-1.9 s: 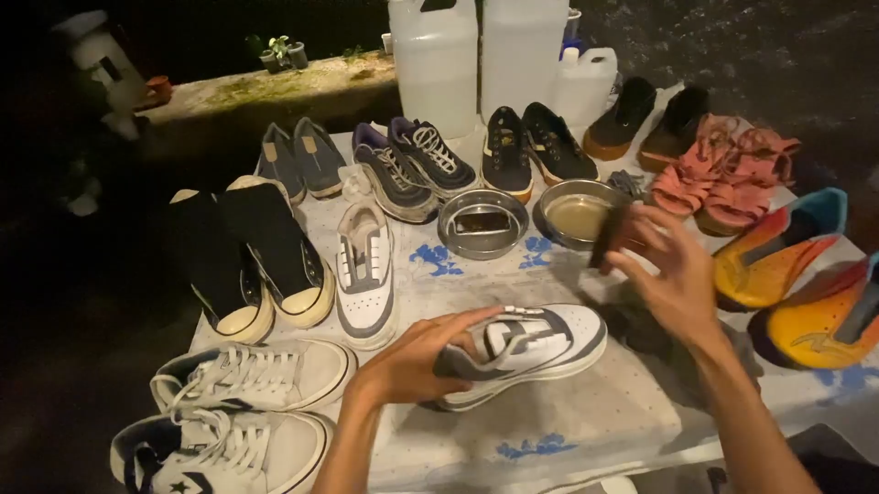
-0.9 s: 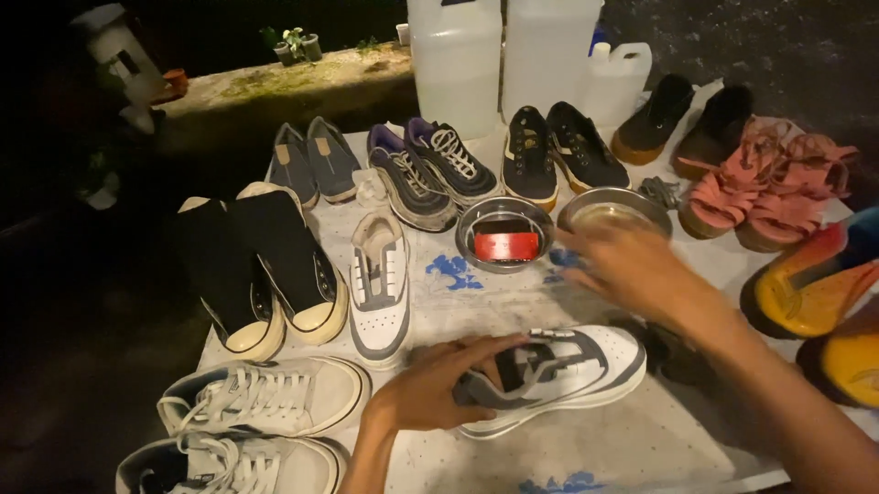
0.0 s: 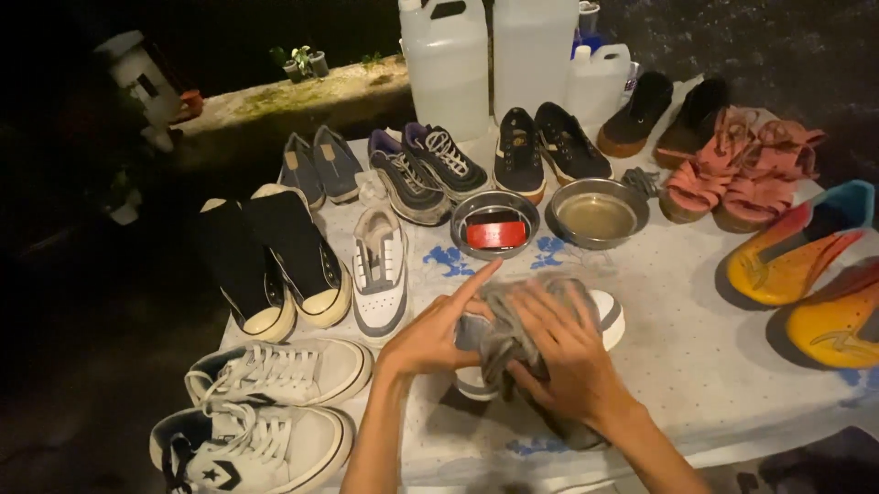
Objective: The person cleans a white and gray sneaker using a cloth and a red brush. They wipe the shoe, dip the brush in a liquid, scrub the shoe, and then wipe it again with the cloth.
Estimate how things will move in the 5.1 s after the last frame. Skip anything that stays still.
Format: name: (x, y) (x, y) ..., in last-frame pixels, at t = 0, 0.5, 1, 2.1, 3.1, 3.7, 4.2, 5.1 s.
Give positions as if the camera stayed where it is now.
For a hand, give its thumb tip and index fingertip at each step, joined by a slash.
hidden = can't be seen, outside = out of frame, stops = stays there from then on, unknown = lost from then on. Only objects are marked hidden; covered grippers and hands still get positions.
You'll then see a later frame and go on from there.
white and gray sneaker: (536, 339) (530, 335) (524, 336) (526, 334) (527, 337) (520, 334) (511, 344) (530, 364)
gray cloth: (538, 343) (529, 358) (519, 358) (522, 360) (658, 310) (511, 341) (527, 275) (520, 328)
left hand: (496, 363)/(500, 261) (413, 350)/(444, 268) (399, 329)/(430, 266) (403, 331)/(438, 267) (483, 375)/(464, 338) (508, 378)/(465, 338) (490, 377)/(447, 317) (475, 374)/(400, 309)
right hand: (508, 358)/(510, 298) (516, 345)/(528, 348) (461, 371)/(475, 320) (474, 346)/(497, 355) (669, 291)/(660, 267) (483, 333)/(448, 324) (533, 249)/(548, 228) (490, 304)/(468, 298)

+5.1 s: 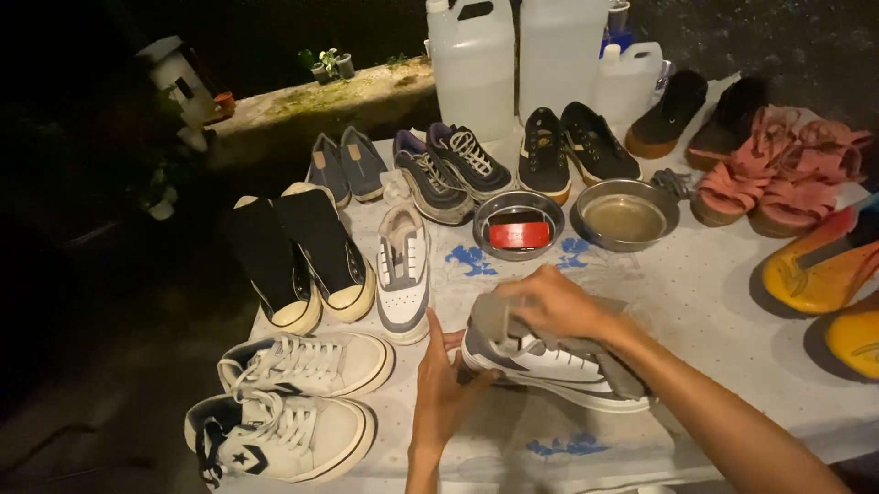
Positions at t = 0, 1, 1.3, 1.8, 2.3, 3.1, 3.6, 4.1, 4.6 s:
white and gray sneaker: (552, 366) (561, 372) (560, 367) (562, 370) (559, 374) (557, 365) (576, 371) (573, 370) (580, 360)
gray cloth: (543, 329) (535, 329) (550, 296) (535, 325) (544, 334) (614, 356) (677, 334) (726, 342) (726, 342)
left hand: (496, 374)/(422, 307) (492, 373)/(421, 311) (494, 374)/(418, 310) (495, 374)/(419, 310) (504, 382)/(446, 313) (491, 375)/(457, 325) (466, 391)/(475, 322) (549, 338)/(532, 348) (601, 360)/(559, 326)
right hand: (513, 304)/(490, 297) (505, 326)/(482, 300) (548, 275)/(538, 260) (531, 312)/(515, 301) (547, 340)/(522, 309) (628, 368)/(615, 353) (692, 338)/(697, 306) (607, 442)/(615, 349) (588, 435)/(613, 348)

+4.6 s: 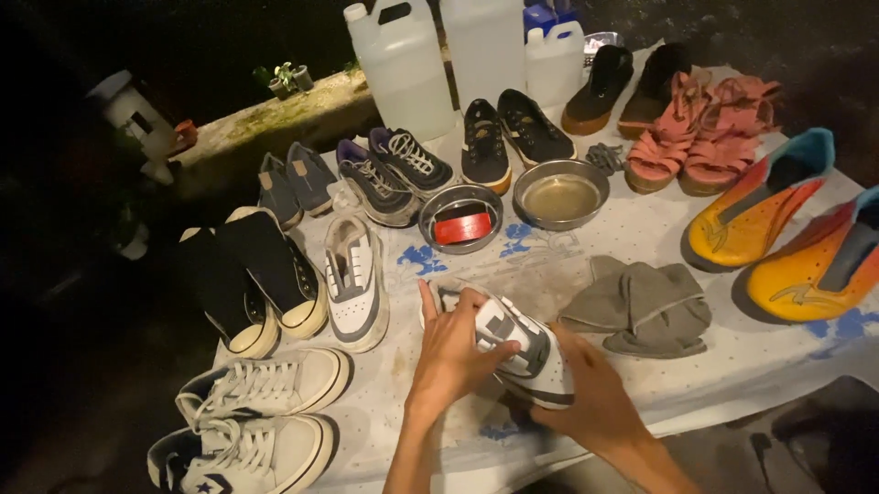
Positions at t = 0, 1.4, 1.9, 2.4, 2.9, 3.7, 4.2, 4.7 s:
white and gray sneaker: (505, 343) (505, 329) (503, 344) (506, 356) (495, 354) (510, 370) stops
left hand: (524, 340)/(489, 313) (488, 334)/(500, 293) (489, 330)/(464, 274) (506, 342)/(464, 291) (507, 374)/(478, 340) (526, 364)/(531, 335) (528, 358)/(529, 359) (515, 371)/(526, 348)
right hand: (536, 411)/(552, 325) (537, 398)/(559, 320) (496, 323)/(474, 284) (503, 310)/(503, 309) (489, 346)/(486, 354) (547, 322)/(524, 311) (528, 332)/(519, 316) (545, 345)/(516, 332)

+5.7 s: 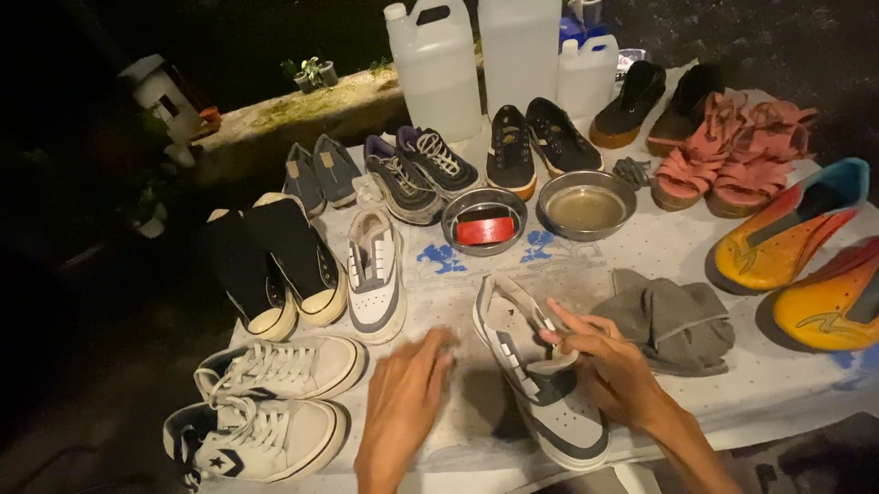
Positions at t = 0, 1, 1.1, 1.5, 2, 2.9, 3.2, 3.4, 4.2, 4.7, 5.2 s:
white and gray sneaker: (541, 373) (540, 371) (540, 373) (531, 375) (535, 373) (529, 344) (531, 340) (531, 340) (530, 341) (537, 344) (538, 343)
red brush: (485, 231) (485, 231) (485, 231) (485, 231) (485, 231) (478, 230) (478, 221) (479, 229) (478, 185) (465, 169) (480, 207)
left hand: (446, 356)/(455, 347) (435, 398)/(453, 401) (436, 418)/(443, 405) (471, 388)/(449, 351) (547, 391)/(525, 344) (549, 391)/(551, 352) (544, 358)/(546, 349) (543, 357)/(549, 346) (550, 391)/(552, 349) (551, 379)/(553, 355) (553, 387)/(555, 359)
right hand: (585, 358)/(565, 358) (581, 354)/(565, 355) (579, 354)/(564, 356) (556, 358)/(550, 354) (551, 321)/(553, 311) (493, 235)/(487, 224) (491, 229)/(470, 219) (491, 238)/(477, 224) (485, 197)/(466, 173) (493, 190)/(448, 164) (513, 211)/(466, 195)

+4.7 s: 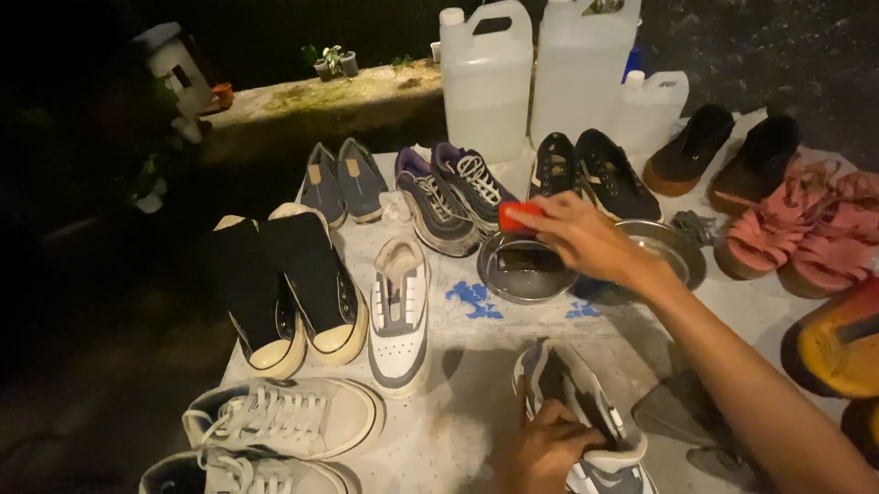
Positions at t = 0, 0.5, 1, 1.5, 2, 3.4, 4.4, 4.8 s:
white and gray sneaker: (586, 429) (588, 430) (589, 432) (591, 436) (589, 431) (599, 452) (600, 440) (601, 439)
red brush: (523, 217) (530, 258) (526, 260) (529, 250) (535, 243) (542, 255) (644, 254) (640, 258)
left hand: (603, 477)/(605, 446) (608, 492)/(606, 450) outside/(612, 434) outside/(613, 434) outside/(608, 432) outside/(656, 462) outside/(651, 449) outside/(650, 450)
right hand: (550, 242)/(508, 211) (566, 265)/(517, 243) (534, 259)/(545, 269) (545, 254)/(525, 226) (550, 257)/(516, 230) (592, 271)/(524, 254) (655, 270)/(628, 230) (653, 275)/(624, 234)

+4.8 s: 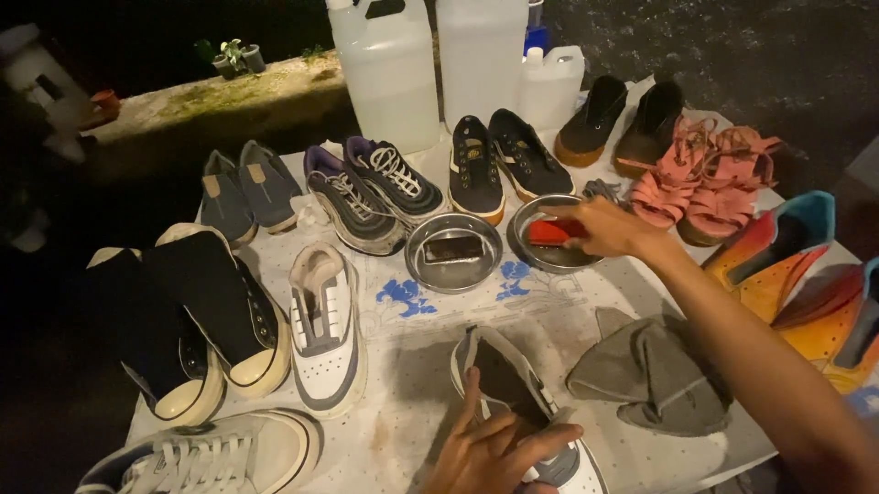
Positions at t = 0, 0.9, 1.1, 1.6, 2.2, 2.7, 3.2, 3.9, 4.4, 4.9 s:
white and gray sneaker: (530, 421) (533, 428) (533, 431) (532, 443) (536, 449) (539, 457) (542, 465) (555, 469) (546, 451) (544, 462)
red brush: (555, 232) (578, 194) (575, 199) (567, 197) (580, 169) (591, 154) (584, 182) (588, 188) (567, 219) (575, 189)
left hand: (558, 492)/(577, 421) (556, 489)/(573, 424) outside/(572, 425) outside/(565, 422) outside/(563, 420) outside/(563, 416) outside/(563, 416) outside/(566, 414) outside/(560, 409) outside/(558, 414)
right hand: (569, 246)/(539, 209) (578, 215)/(556, 170) (581, 219)/(550, 179) (582, 222)/(542, 190) (608, 203)/(562, 162) (599, 202)/(561, 162) (597, 211)/(562, 177) (601, 234)/(555, 203) (596, 227)/(556, 193) (602, 223)/(554, 189)

